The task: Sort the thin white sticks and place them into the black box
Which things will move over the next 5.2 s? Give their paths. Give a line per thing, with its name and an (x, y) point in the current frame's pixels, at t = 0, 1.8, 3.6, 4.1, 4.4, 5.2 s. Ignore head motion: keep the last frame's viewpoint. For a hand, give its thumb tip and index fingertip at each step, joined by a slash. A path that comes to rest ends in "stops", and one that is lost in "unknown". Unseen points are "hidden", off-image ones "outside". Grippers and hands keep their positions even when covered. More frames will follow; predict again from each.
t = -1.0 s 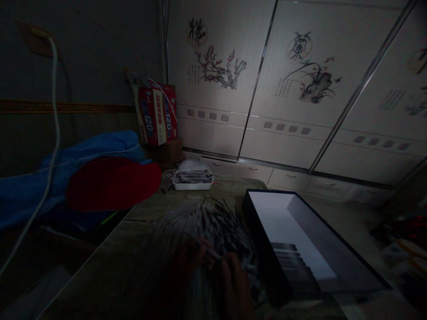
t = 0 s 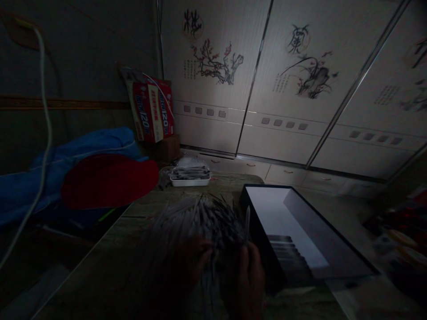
thin white stick with dark end: (248, 227) (240, 227) (206, 253) (205, 253) (242, 224) (268, 224)
left hand: (209, 250)/(213, 246) (215, 276)/(220, 262) (193, 227)/(195, 226) unknown
right hand: (243, 249)/(238, 245) (240, 249)/(234, 245) (213, 268)/(206, 271) (211, 261)/(208, 280) (252, 246)/(240, 251) (270, 229)/(271, 225)

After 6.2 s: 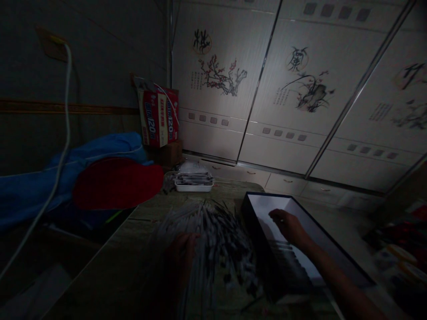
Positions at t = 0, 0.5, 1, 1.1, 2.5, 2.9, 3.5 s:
thin white stick with dark end: hidden hidden hidden hidden hidden (231, 255) (201, 250)
left hand: (192, 236)/(199, 239) (195, 237)/(200, 240) (195, 237)/(201, 240) (195, 238)/(201, 240) (200, 241)/(203, 245) (209, 250)/(212, 255) (196, 235)/(201, 242)
right hand: (273, 218)/(268, 219) (221, 267)/(213, 258) (223, 254)/(216, 255) (224, 253)/(218, 253) (228, 279)/(226, 278) (251, 261)/(249, 263) (220, 269)/(212, 262)

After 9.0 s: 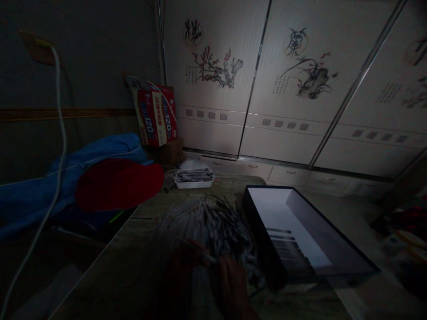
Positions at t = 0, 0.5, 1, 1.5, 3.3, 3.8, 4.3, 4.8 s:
thin white stick with dark end: (198, 250) (196, 250) (197, 253) (197, 251) (269, 210) (279, 224) (278, 226) (277, 228)
left hand: (199, 247)/(202, 253) (189, 238)/(191, 236) (192, 244)/(196, 244) (231, 268)/(226, 274) (194, 247)/(196, 250) (193, 246)/(195, 250) (194, 247)/(195, 252) (190, 250)/(190, 252)
right hand: (222, 263)/(215, 276) (217, 265)/(209, 271) (218, 263)/(212, 274) (217, 262)/(211, 266) (279, 231)/(275, 224) (291, 227)/(290, 230) unknown

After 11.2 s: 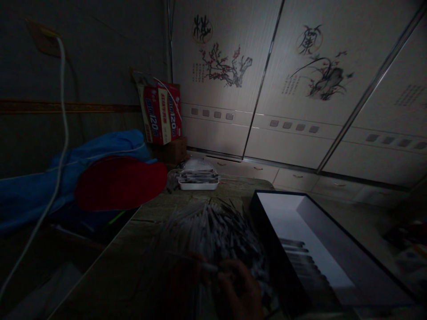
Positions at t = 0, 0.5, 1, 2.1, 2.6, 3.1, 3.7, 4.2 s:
thin white stick with dark end: (199, 263) (199, 266) (200, 265) (200, 265) (201, 264) (200, 265) (214, 259) (298, 233)
left hand: (201, 258)/(203, 261) (203, 263)/(205, 265) (204, 260)/(206, 263) (203, 261)/(204, 263) (198, 255)/(201, 257) (200, 261)/(201, 263) (195, 258)/(195, 258) (192, 261)/(191, 257)
right hand: (221, 272)/(219, 270) (224, 279)/(217, 283) (225, 280)/(218, 279) (220, 277)/(213, 282) unknown

